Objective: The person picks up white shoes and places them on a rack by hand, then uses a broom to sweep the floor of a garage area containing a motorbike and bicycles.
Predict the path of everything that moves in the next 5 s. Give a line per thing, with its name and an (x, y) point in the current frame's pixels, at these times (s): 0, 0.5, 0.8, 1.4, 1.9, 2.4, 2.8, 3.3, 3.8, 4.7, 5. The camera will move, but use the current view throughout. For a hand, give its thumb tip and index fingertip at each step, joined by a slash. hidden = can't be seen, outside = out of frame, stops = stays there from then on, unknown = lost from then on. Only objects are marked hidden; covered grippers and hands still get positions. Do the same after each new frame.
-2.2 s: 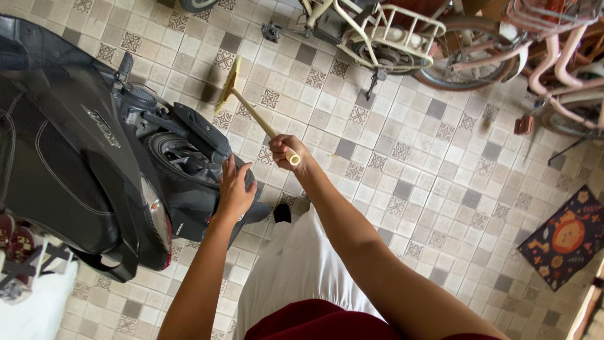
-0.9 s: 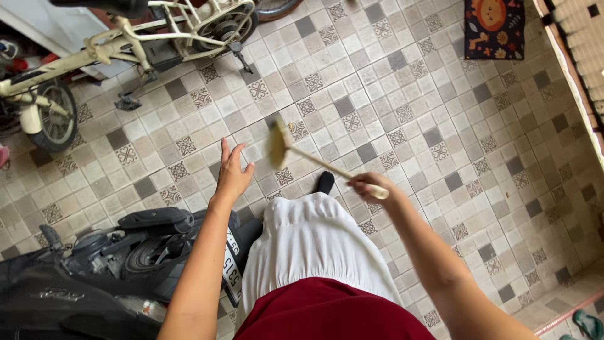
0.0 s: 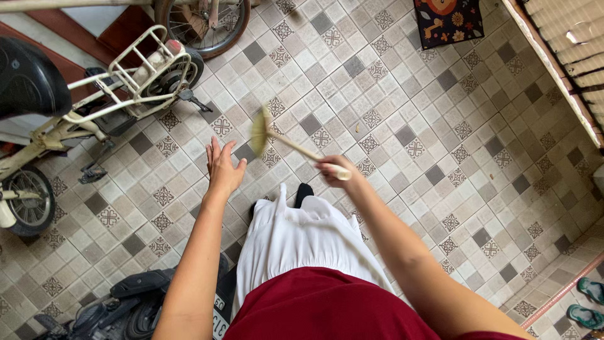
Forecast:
cream-handled broom with yellow bristles: (293, 145) (333, 99) (246, 55) (355, 26) outside outside outside outside outside outside outside
left hand: (245, 162)/(234, 141) (236, 113)/(229, 93) (216, 53)/(212, 30) outside outside outside outside outside outside outside outside
right hand: (323, 160)/(320, 164) (332, 131)/(332, 134) (272, 78)/(267, 81) (341, 54)/(342, 57) (359, 2)/(350, 4) outside outside outside outside outside outside

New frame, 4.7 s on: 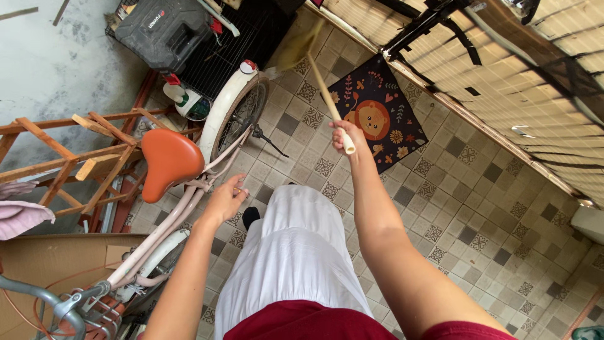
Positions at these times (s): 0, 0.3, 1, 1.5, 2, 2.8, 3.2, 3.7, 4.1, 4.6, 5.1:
cream-handled broom with yellow bristles: (325, 91) (353, 84) (351, 84) (350, 213) (350, 270) (404, 308) (402, 300) (430, 320) outside (495, 252) (544, 327)
left hand: (247, 192)/(244, 175) (235, 195)/(232, 178) (246, 197)/(245, 178) (260, 199)/(265, 181) (300, 241)/(311, 225) (345, 296)/(353, 278) (359, 299)/(367, 282) (403, 274)/(412, 261) (429, 246)/(436, 233) (455, 224)/(460, 210) (544, 228)/(546, 216)
right hand: (337, 123)/(331, 126) (345, 132)/(345, 133) (345, 126)/(346, 128) (374, 249)/(361, 247) (331, 305)/(327, 302) outside/(375, 337) (396, 322)/(391, 322) outside outside (475, 263)/(474, 265) (506, 335)/(503, 336)

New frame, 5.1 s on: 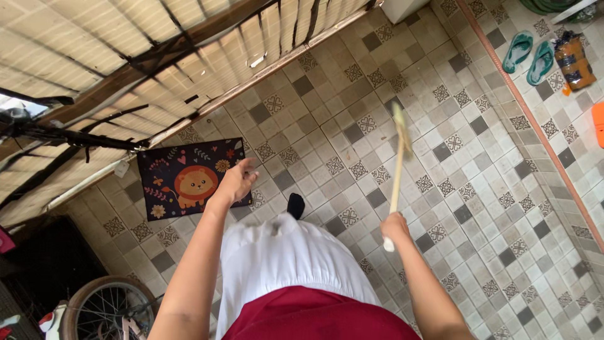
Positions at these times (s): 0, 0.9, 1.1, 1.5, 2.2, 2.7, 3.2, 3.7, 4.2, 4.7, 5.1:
cream-handled broom with yellow bristles: (397, 178) (285, 96) (255, 112) (336, 56) (420, 111) (413, 12) (464, 62) (503, 16) (508, 26) (463, 7) outside
left hand: (256, 175)/(254, 160) (238, 100)/(234, 87) (242, 89)/(240, 76) (260, 82)/(257, 68) (340, 55)/(339, 45) (360, 17)/(360, 7) outside outside outside outside outside
right hand: (384, 222)/(388, 222) (297, 126)/(303, 130) (282, 126)/(281, 130) (355, 92)/(355, 91) (406, 116)/(412, 118) (414, 48)/(423, 54) (439, 65)/(440, 65) (501, 46)/(503, 52) (492, 36)/(491, 39) (467, 39)/(467, 38) (474, 17)/(471, 21)

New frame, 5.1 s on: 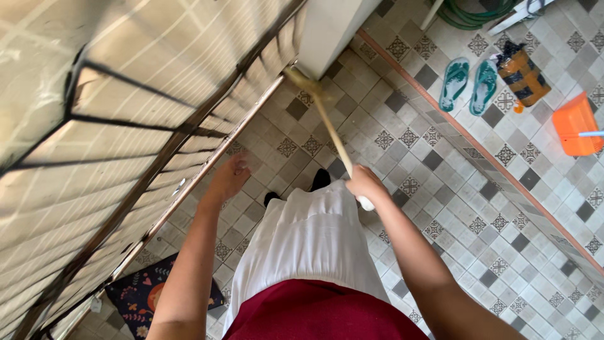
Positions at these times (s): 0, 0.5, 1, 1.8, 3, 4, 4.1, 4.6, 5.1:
cream-handled broom with yellow bristles: (334, 135) (312, 171) (289, 186) (291, 189) (587, 62) outside outside outside hidden
left hand: (249, 170)/(245, 154) (227, 184)/(225, 168) (217, 196)/(213, 181) (231, 187)/(228, 171) (552, 49)/(552, 41) outside outside outside outside
right hand: (353, 181)/(354, 178) (342, 213)/(343, 205) (297, 201)/(302, 203) (298, 206)/(299, 208) outside/(603, 37) outside outside outside outside

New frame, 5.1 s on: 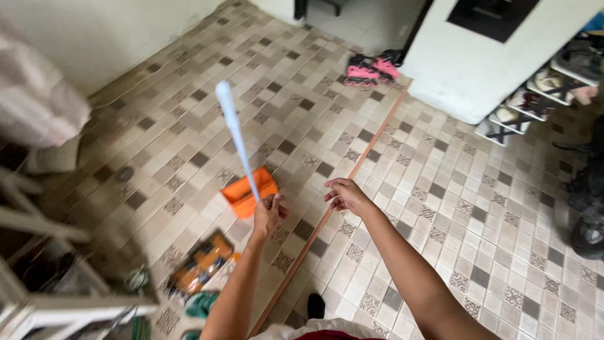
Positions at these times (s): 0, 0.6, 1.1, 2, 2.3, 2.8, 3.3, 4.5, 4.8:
left hand: (279, 195)/(283, 198) (326, 102)/(318, 92) (340, 18)/(332, 2) outside outside outside outside outside outside
right hand: (333, 185)/(326, 186) (386, 89)/(380, 96) (408, 20)/(405, 31) outside outside outside outside outside outside

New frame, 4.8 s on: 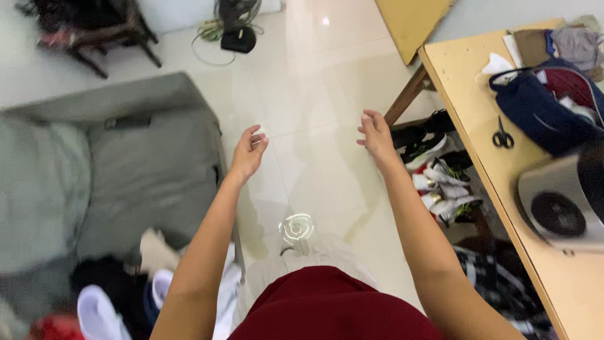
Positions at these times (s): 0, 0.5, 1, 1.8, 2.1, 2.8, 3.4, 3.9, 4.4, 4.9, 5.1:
left hand: (266, 141)/(258, 128) (312, 14)/(304, 9) outside outside outside outside outside outside outside outside outside
right hand: (365, 117)/(364, 112) (397, 2)/(396, 7) outside outside outside outside outside outside outside outside outside

